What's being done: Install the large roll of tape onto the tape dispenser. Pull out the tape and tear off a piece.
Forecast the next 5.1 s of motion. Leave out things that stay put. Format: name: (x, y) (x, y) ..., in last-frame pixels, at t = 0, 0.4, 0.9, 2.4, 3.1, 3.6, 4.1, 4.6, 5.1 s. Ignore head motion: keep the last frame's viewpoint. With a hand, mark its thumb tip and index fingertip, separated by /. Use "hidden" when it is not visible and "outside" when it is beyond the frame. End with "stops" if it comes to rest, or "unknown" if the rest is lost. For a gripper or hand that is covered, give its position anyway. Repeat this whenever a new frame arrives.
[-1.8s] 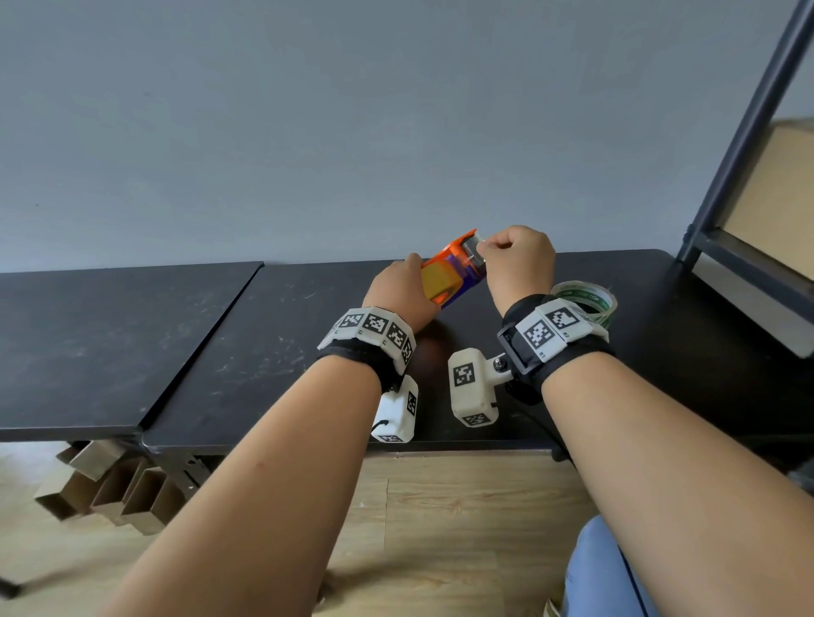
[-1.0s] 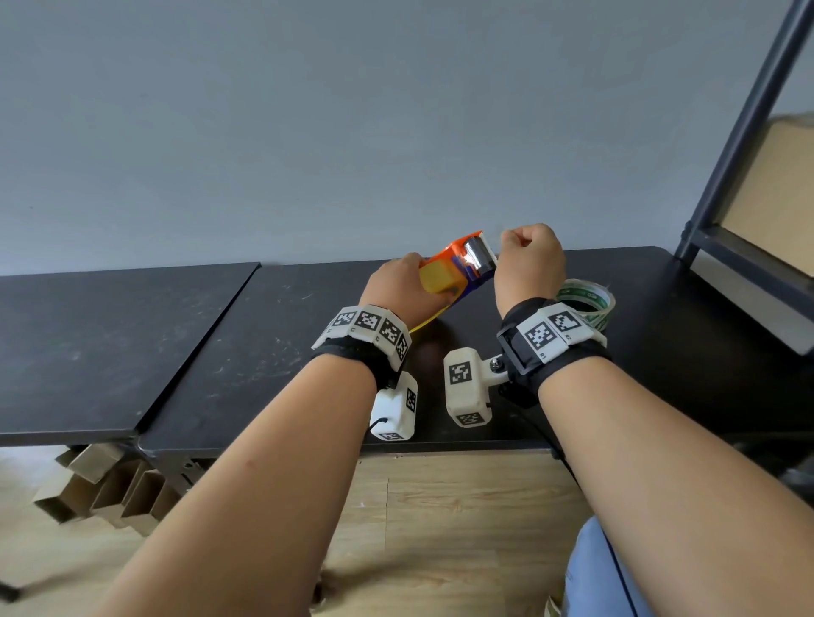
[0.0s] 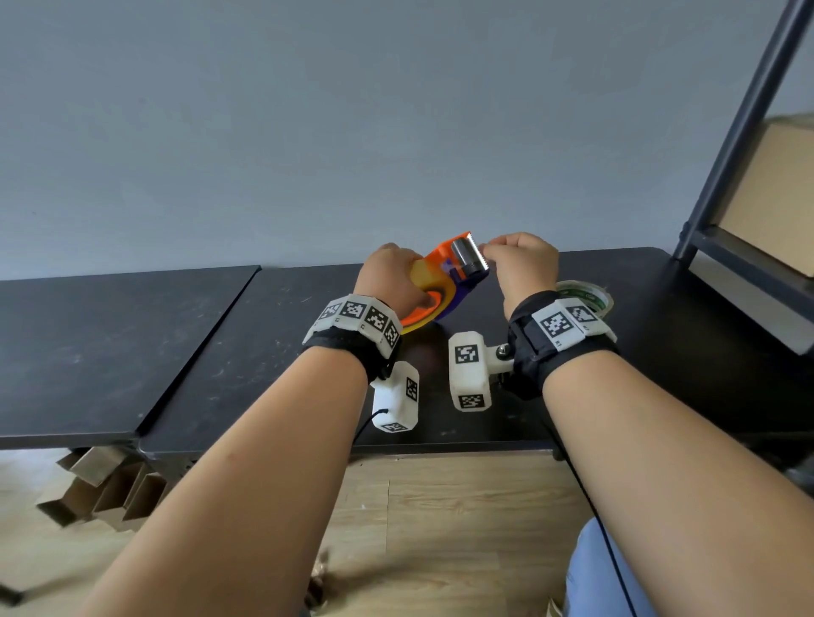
orange and blue tape dispenser with yellow roll: (444, 279) (447, 281) (457, 287) (449, 279) (440, 285) (447, 279) (442, 283) (428, 274) (433, 275)
left hand: (437, 297)/(427, 272) (450, 296)/(443, 264) (444, 299)/(453, 257) (423, 208)/(426, 221) (392, 214)/(392, 219) (399, 213)/(408, 222) (392, 218)/(402, 229) (363, 207)/(373, 222) (388, 209)/(395, 221)
right hand: (485, 252)/(484, 249) (505, 270)/(485, 255) (481, 286)/(469, 291) (447, 271)/(445, 279) (436, 261)/(448, 297) (442, 250)/(477, 290) (432, 244)/(456, 286) (421, 245)/(457, 279) (426, 239)/(452, 281)

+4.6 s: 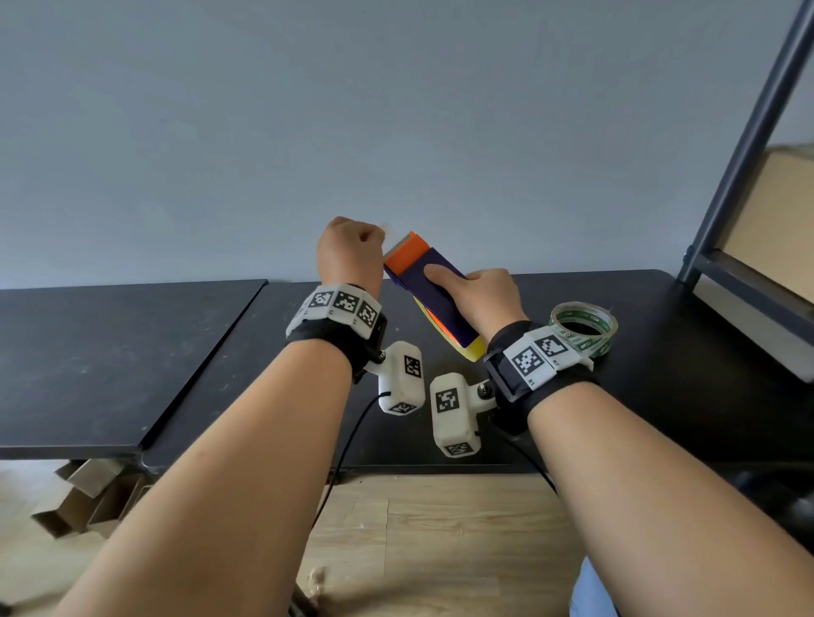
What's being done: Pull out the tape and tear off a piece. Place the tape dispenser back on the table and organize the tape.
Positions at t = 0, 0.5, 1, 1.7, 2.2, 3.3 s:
orange and blue tape dispenser with yellow roll: (434, 294) (439, 295) (461, 296) (427, 325) stops
small piece of clear tape: hidden hidden (397, 222) (369, 272) (392, 281) hidden
left hand: (371, 227)/(381, 242) (396, 229)/(403, 242) (386, 218)/(391, 229) (354, 267)/(363, 275) (379, 272)/(389, 280) (533, 313)/(547, 313)
right hand: (428, 265)/(463, 300) (433, 260)/(458, 301) (464, 262)/(484, 305) (433, 341)/(444, 335) (433, 284)/(426, 288) (585, 317)/(596, 324)

